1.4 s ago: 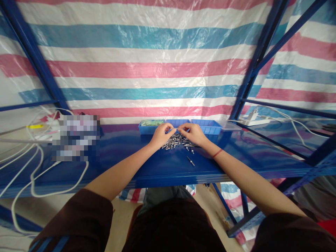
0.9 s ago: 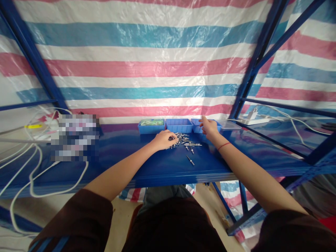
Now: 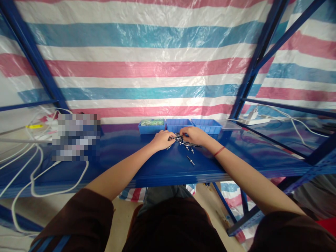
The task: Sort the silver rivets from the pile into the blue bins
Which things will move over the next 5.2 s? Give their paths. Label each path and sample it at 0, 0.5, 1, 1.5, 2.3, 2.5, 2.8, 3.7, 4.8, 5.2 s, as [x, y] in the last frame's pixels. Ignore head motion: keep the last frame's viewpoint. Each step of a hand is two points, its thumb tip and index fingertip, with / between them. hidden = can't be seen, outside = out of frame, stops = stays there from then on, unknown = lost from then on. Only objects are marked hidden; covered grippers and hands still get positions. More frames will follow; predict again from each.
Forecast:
silver rivet: hidden [176, 132] [176, 129] [178, 122] hidden hidden hidden hidden hidden hidden
silver rivet: hidden hidden hidden hidden hidden hidden hidden [176, 131] [177, 128] [189, 119]
left hand: [175, 140]/[176, 138] [177, 135]/[178, 136] [177, 133]/[177, 133] [175, 132]/[174, 128] [176, 140]/[175, 142] [175, 138]/[174, 140] [175, 141]/[175, 142] [175, 132]/[175, 134] [176, 131]/[176, 131] [178, 136]/[176, 132]
right hand: [184, 137]/[181, 138] [177, 132]/[178, 133] [177, 130]/[176, 130] [182, 125]/[182, 129] [185, 126]/[185, 131] [180, 139]/[179, 140] [180, 141]/[177, 142] [177, 132]/[177, 133] [180, 129]/[178, 129] [191, 121]/[190, 124]

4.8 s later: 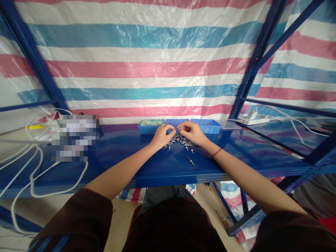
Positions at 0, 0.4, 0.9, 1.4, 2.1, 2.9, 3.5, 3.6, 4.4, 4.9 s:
silver rivet: [177, 128] [188, 119] [197, 120] hidden hidden hidden hidden hidden hidden hidden
silver rivet: hidden hidden hidden [177, 131] [178, 130] [204, 116] hidden hidden hidden hidden
left hand: [175, 131]/[175, 131] [177, 136]/[175, 132] [176, 140]/[175, 141] [176, 131]/[176, 134] [177, 129]/[177, 128] [179, 144]/[178, 142] [175, 141]/[176, 142] [175, 140]/[176, 142] [175, 129]/[175, 130] [174, 128]/[175, 128]
right hand: [179, 130]/[177, 129] [191, 121]/[190, 124] [195, 122]/[195, 121] [178, 133]/[177, 132] [178, 131]/[178, 135] [205, 118]/[203, 116] [183, 131]/[181, 133] [182, 133]/[180, 136] [175, 133]/[174, 135] [179, 126]/[180, 126]

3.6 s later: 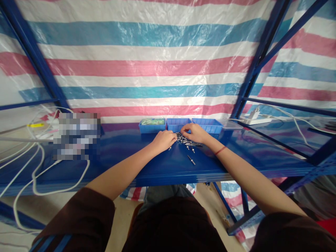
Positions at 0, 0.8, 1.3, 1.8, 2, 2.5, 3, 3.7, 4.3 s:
silver rivet: hidden [177, 129] [178, 125] [193, 115] [204, 116] hidden hidden hidden hidden
left hand: [175, 139]/[177, 141] [176, 128]/[176, 129] [175, 127]/[176, 127] [177, 134]/[178, 130] [177, 139]/[178, 138] [176, 140]/[176, 141] [176, 140]/[175, 141] [176, 127]/[176, 128] [175, 126]/[176, 126]
right hand: [183, 133]/[181, 135] [176, 132]/[175, 135] [180, 125]/[181, 125] [193, 117]/[193, 117] [203, 118]/[203, 116] [178, 140]/[177, 140] [179, 140]/[178, 141] [176, 131]/[176, 135] [181, 125]/[181, 124]

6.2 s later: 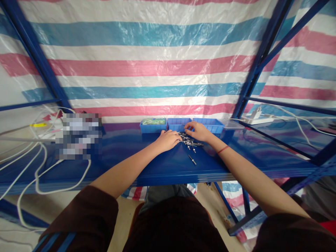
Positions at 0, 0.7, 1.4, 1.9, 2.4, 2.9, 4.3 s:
silver rivet: hidden [180, 129] [179, 129] [180, 127] [209, 115] hidden hidden
silver rivet: hidden hidden hidden hidden hidden [178, 128] [194, 117]
left hand: [179, 140]/[181, 141] [179, 130]/[178, 130] [181, 132]/[180, 133] [177, 127]/[176, 126] [180, 142]/[180, 142] [177, 129]/[179, 130] [188, 140]/[189, 135]
right hand: [186, 131]/[184, 130] [180, 130]/[180, 132] [179, 129]/[181, 130] [181, 127]/[182, 130] [205, 115]/[207, 115] [180, 130]/[178, 129] [193, 117]/[194, 121]

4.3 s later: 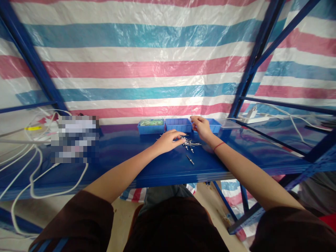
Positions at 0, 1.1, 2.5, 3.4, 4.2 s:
pile of silver rivets: [186, 141] [176, 139] [168, 141] stops
silver rivet: hidden hidden [174, 129] [198, 113] hidden
left hand: [185, 141]/[186, 135] [173, 140]/[171, 143] [174, 126]/[173, 127] [169, 124]/[170, 124] [146, 140]/[144, 138]
right hand: [191, 117]/[192, 121] [172, 145]/[173, 133] [174, 131]/[172, 134] [196, 115]/[194, 114] [176, 133]/[174, 134]

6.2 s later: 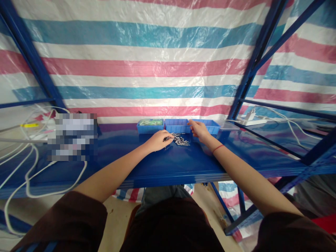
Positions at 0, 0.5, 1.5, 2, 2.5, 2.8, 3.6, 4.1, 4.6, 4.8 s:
silver rivet: hidden hidden [173, 128] [182, 121] [193, 116] hidden hidden hidden hidden hidden
left hand: [173, 140]/[175, 139] [169, 137]/[171, 133] [169, 130]/[170, 129] [171, 133]/[172, 128] [171, 141]/[172, 139] [169, 139]/[170, 141] [170, 129]/[170, 130] [174, 134]/[175, 134] [171, 131]/[169, 130] [174, 132]/[172, 131]
right hand: [189, 120]/[188, 125] [177, 135]/[176, 136] [175, 129]/[175, 130] [182, 122]/[182, 124] [192, 120]/[191, 117] [180, 129]/[178, 130] [174, 130]/[173, 132] stops

